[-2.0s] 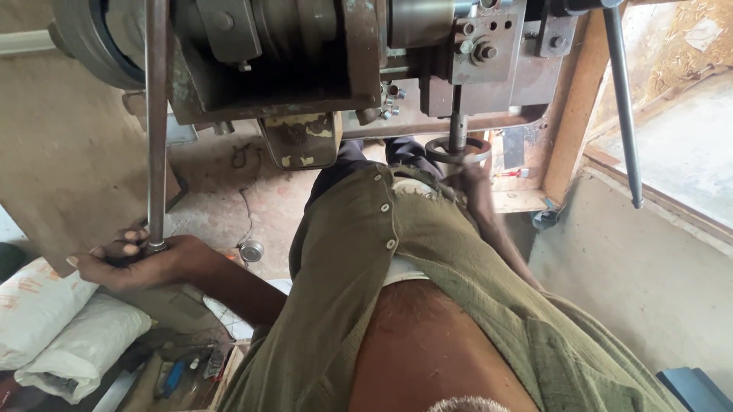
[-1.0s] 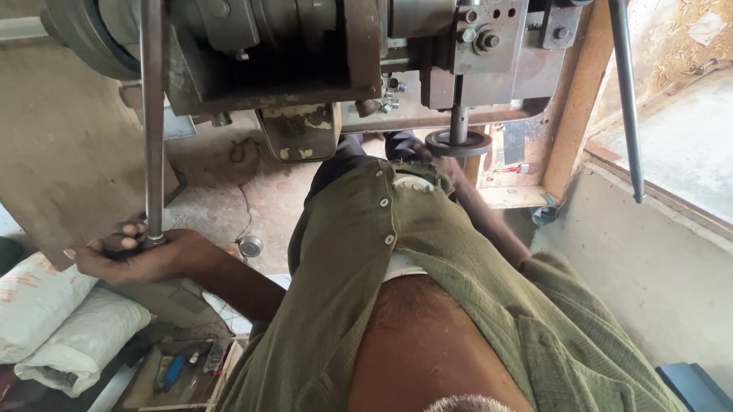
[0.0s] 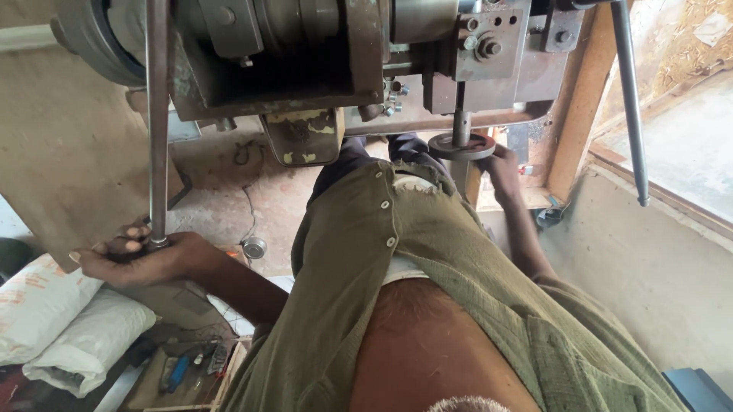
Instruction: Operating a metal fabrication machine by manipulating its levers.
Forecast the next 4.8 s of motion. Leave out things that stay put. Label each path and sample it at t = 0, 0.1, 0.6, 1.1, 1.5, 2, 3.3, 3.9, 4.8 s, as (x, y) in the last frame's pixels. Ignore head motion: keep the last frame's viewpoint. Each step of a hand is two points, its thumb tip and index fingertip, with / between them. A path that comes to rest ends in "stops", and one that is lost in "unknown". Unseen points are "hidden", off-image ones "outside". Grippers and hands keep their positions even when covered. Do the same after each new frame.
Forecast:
left hand: (112, 251)/(82, 244) (104, 258)/(81, 245) (95, 264)/(94, 242) (89, 265)/(99, 241) (99, 265)/(84, 237) (141, 234)/(101, 260) (115, 242)/(83, 249) (116, 249)/(86, 245) (131, 227)/(89, 251)
right hand: (468, 155)/(459, 152) (455, 153)/(448, 147) (516, 137)/(479, 142) (508, 138)/(473, 147) (468, 153)/(460, 153) (449, 156)/(444, 150) (516, 138)/(479, 148) (471, 161)/(458, 163) (447, 163)/(445, 154)

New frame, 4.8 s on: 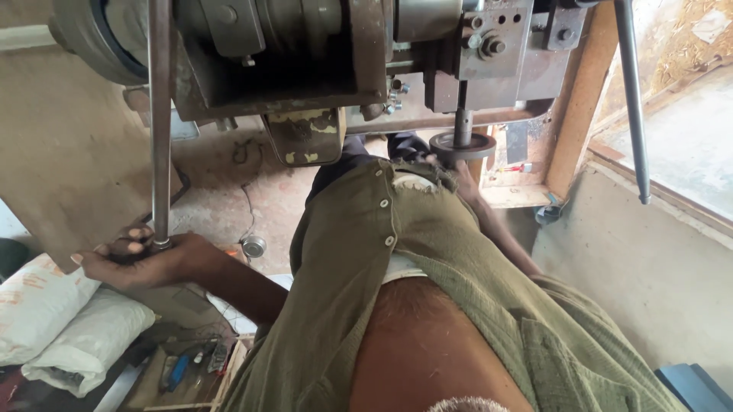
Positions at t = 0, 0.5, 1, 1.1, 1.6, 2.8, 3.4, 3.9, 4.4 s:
left hand: (129, 226)/(87, 250) (125, 232)/(85, 257) (128, 232)/(91, 252) (129, 235)/(90, 249) (153, 227)/(97, 254) (124, 245)/(93, 252) (130, 239)/(93, 262) (146, 229)/(100, 263) (128, 241)/(92, 256)
right hand: (447, 161)/(444, 152) (518, 133)/(479, 136) (483, 143)/(464, 150) (441, 147)/(437, 152) (441, 153)/(435, 157) (517, 138)/(480, 144) (453, 153)/(447, 151) (451, 161)/(441, 163) (456, 168)/(448, 159)

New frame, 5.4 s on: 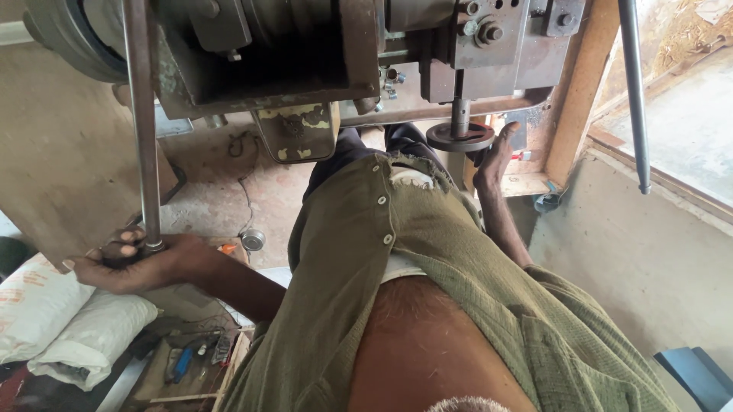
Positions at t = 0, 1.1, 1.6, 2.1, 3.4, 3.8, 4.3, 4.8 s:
left hand: (103, 250)/(82, 253) (125, 236)/(83, 261) (117, 235)/(77, 260) (111, 245)/(79, 257) (117, 239)/(77, 266) (99, 259)/(81, 249) (120, 231)/(77, 262) (85, 267)/(95, 250)
right hand: (521, 128)/(477, 130) (449, 146)/(440, 140) (439, 152)/(441, 144) (516, 124)/(476, 130) (438, 155)/(432, 138) (449, 150)/(444, 142) (514, 129)/(475, 132) (486, 133)/(463, 138)

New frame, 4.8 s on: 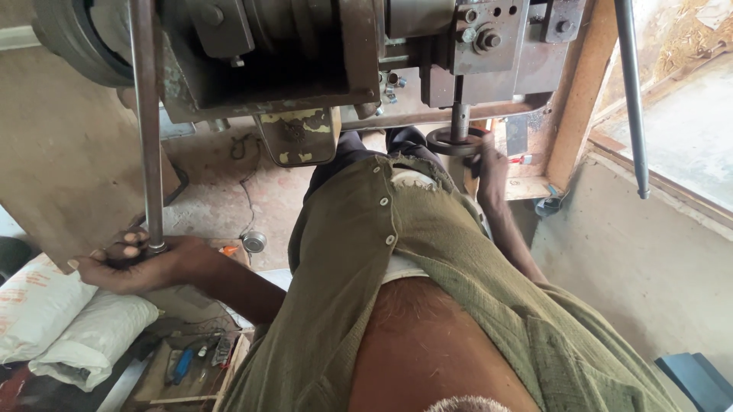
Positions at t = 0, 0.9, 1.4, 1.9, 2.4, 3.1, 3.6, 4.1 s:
left hand: (88, 270)/(98, 253) (110, 253)/(88, 256) (122, 235)/(80, 265) (110, 244)/(77, 257) (125, 231)/(79, 264) (140, 233)/(94, 264) (124, 242)/(83, 266) (92, 271)/(98, 260)
right hand: (487, 138)/(464, 143) (447, 146)/(438, 144) (450, 151)/(440, 149) (515, 127)/(477, 127) (440, 143)/(436, 141) (447, 144)/(439, 141) (445, 157)/(440, 145) (517, 126)/(478, 127)

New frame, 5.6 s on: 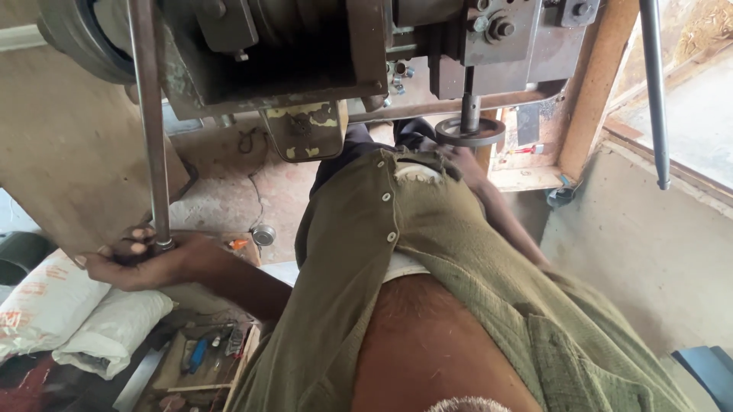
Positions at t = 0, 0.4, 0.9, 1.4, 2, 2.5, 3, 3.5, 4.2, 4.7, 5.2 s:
long steel lever with black knob: (153, 125) (153, 121) (153, 123) (154, 123) (172, 122) (166, 123) stops
left hand: (127, 239)/(90, 250) (122, 237)/(94, 249) (105, 264)/(101, 243) (133, 234)/(95, 257) (162, 217)/(119, 248) (122, 244)/(102, 239) (135, 229)/(103, 244) (132, 231)/(98, 241) (142, 225)/(102, 254) (133, 227)/(95, 251) (139, 229)/(102, 256)
right hand: (462, 147)/(455, 139) (459, 143)/(456, 142) (532, 119)/(489, 122) (500, 126)/(475, 127) (452, 145)/(448, 137) (489, 147)/(480, 144) (523, 123)/(486, 125) (534, 117)/(490, 124) (469, 152)/(457, 149) (458, 155)/(458, 138) (491, 137)/(469, 142)

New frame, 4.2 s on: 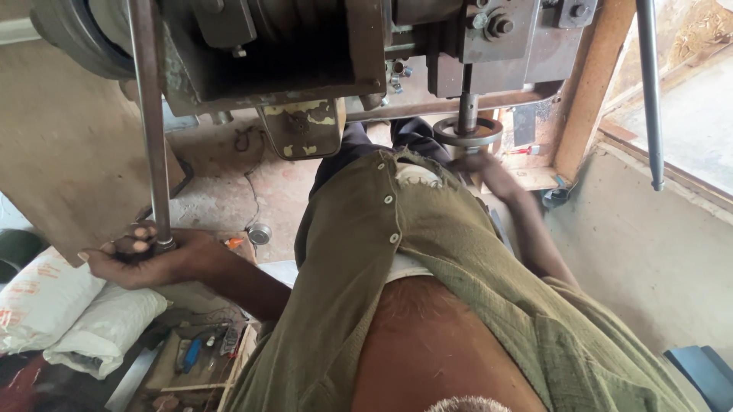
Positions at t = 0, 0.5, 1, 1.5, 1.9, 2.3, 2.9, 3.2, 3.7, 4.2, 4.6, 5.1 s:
left hand: (133, 226)/(92, 255) (124, 228)/(85, 251) (130, 230)/(91, 257) (126, 233)/(86, 256) (130, 229)/(90, 256) (121, 241)/(92, 243) (128, 230)/(88, 252) (118, 239)/(88, 244) (124, 231)/(87, 249) (130, 230)/(89, 254) (137, 229)/(94, 252) (127, 226)/(86, 249)
right hand: (464, 152)/(451, 149) (452, 155)/(452, 138) (485, 137)/(463, 142) (523, 121)/(484, 122) (450, 134)/(447, 137) (451, 155)/(442, 156) (466, 149)/(460, 141) (461, 137)/(446, 137) (523, 120)/(484, 124) (444, 134)/(442, 132) (453, 154)/(443, 155) (448, 154)/(454, 135)

